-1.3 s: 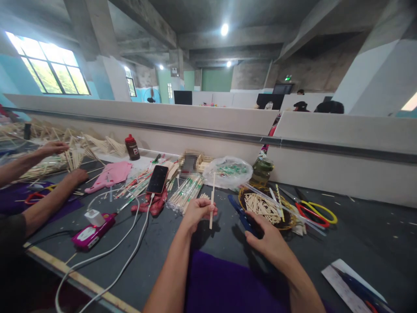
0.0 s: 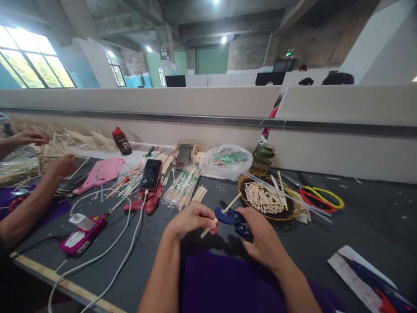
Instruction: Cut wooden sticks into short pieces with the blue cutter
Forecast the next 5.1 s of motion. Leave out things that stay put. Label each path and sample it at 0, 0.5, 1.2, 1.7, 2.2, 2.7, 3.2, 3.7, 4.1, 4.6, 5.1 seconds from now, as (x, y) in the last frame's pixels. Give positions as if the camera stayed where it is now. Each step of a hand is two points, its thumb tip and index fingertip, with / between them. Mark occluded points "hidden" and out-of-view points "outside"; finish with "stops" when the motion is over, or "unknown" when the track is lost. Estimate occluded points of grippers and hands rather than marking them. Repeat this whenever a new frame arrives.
right hand: (246, 235)/(234, 213) (243, 237)/(231, 218) (241, 238)/(230, 221) (236, 232)/(233, 230) (236, 233)/(233, 231) (243, 233)/(236, 212) (244, 232)/(237, 213) (237, 232)/(234, 224) (239, 233)/(233, 226) (234, 226)/(238, 231) (231, 227)/(236, 230)

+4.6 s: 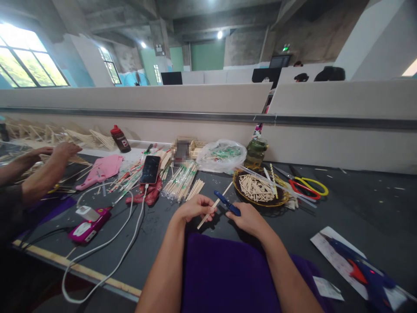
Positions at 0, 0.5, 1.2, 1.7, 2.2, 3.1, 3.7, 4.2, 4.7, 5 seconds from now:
blue cutter: (229, 205) (226, 203) (225, 204) (225, 205) (226, 205) (223, 222) stops
wooden stick: (213, 208) (212, 208) (211, 208) (211, 208) (206, 215) (191, 190) (193, 189) (195, 189) (204, 192) (204, 193)
left hand: (218, 211)/(217, 213) (215, 211)/(215, 212) (215, 212)/(215, 213) (214, 212)/(215, 213) (214, 211)/(214, 212) (196, 187)/(195, 186) (197, 186)/(197, 186) (199, 186)/(199, 187) (208, 192)/(208, 190) (208, 196)/(208, 195)
right hand: (228, 213)/(232, 217) (226, 214)/(231, 217) (227, 213)/(231, 216) (228, 213)/(230, 216) (229, 212)/(230, 216) (213, 187)/(213, 185) (205, 177)/(203, 176) (209, 179)/(210, 177) (245, 191)/(245, 195) (231, 196)/(228, 197)

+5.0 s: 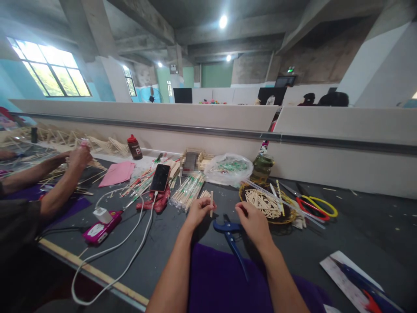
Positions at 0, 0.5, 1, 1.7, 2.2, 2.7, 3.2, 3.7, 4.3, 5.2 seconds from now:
blue cutter: (230, 235) (230, 235) (230, 235) (230, 235) (230, 235) (230, 235) (242, 213) (236, 207) (235, 209) (234, 211)
wooden stick: (212, 203) (215, 201) (217, 200) (217, 192) (212, 199) (213, 197) (214, 197) (219, 204) (220, 207) (219, 209)
left hand: (216, 207)/(216, 206) (215, 209)/(217, 210) (215, 208)/(219, 208) (218, 200)/(222, 198) (214, 204)/(216, 205) (214, 204)/(217, 202) (216, 204)/(218, 202) (219, 209)/(224, 209) (221, 213)/(226, 214) (214, 216)/(221, 219)
right hand: (239, 208)/(236, 210) (236, 213)/(232, 213) (241, 209)/(237, 208) (239, 207)/(235, 205) (237, 209)/(233, 206) (230, 254)/(235, 225) (246, 227)/(243, 213) (242, 219)/(240, 202) (243, 220)/(238, 204) (240, 224)/(234, 209)

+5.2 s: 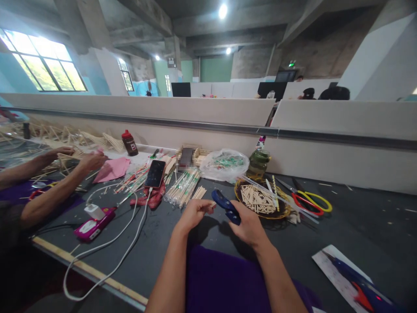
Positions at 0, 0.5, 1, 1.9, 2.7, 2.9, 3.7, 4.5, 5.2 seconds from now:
blue cutter: (227, 207) (225, 209) (234, 201) (223, 234) stops
wooden stick: (212, 205) (211, 207) (211, 202) (193, 194) (200, 187) (201, 187) (211, 197) (211, 200) (212, 200)
left hand: (207, 212)/(214, 215) (204, 216)/(213, 217) (208, 211)/(213, 211) (200, 193)/(200, 189) (201, 195)/(203, 190) (202, 196)/(204, 191) (212, 202)/(217, 199) (216, 202)/(218, 202) (217, 203)/(219, 202)
right hand: (233, 220)/(227, 205) (229, 220)/(227, 215) (234, 213)/(235, 201) (229, 205)/(227, 207) (223, 173)/(222, 175) unknown

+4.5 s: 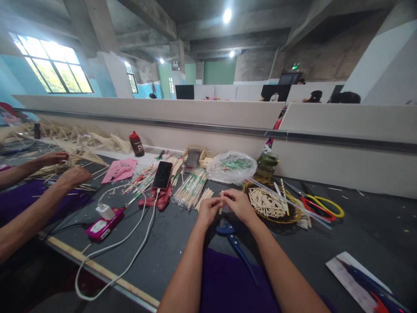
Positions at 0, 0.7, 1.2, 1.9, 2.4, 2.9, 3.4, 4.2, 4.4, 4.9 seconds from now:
wooden stick: (221, 202) (222, 202) (223, 200) (204, 195) hidden hidden hidden hidden hidden hidden
short wooden stick piece: hidden hidden hidden hidden hidden hidden hidden (262, 196) (275, 198) (275, 198)
left hand: (226, 204)/(228, 204) (227, 206)/(228, 204) (226, 205)/(227, 204) (202, 200)/(201, 199) (202, 200)/(202, 200) (200, 199)/(201, 200) (198, 196)/(200, 193) (187, 196)/(175, 184) (188, 196)/(183, 188) (190, 201)/(185, 198)
right hand: (223, 197)/(220, 200) (224, 197)/(220, 201) (226, 195)/(223, 198) (234, 196)/(232, 194) (232, 199)/(229, 196) (232, 199)/(228, 197) (238, 194)/(234, 193) (257, 190)/(255, 186) (270, 188)/(267, 187) (270, 189)/(267, 187)

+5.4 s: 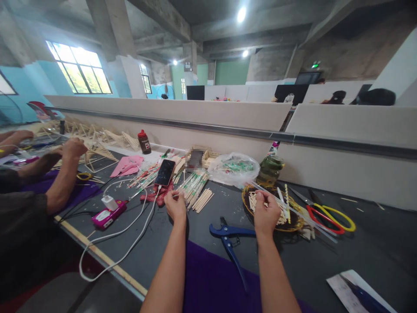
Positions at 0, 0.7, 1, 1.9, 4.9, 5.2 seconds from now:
short wooden stick piece: (266, 203) (259, 203) (256, 202) hidden hidden hidden
left hand: (181, 194)/(179, 193) (190, 199)/(187, 192) (192, 200)/(187, 191) (193, 199)/(182, 188) (189, 205)/(189, 190) unknown
right hand: (261, 194)/(257, 192) (252, 194)/(249, 193) (250, 195)/(248, 193) (209, 187)/(206, 189) unknown

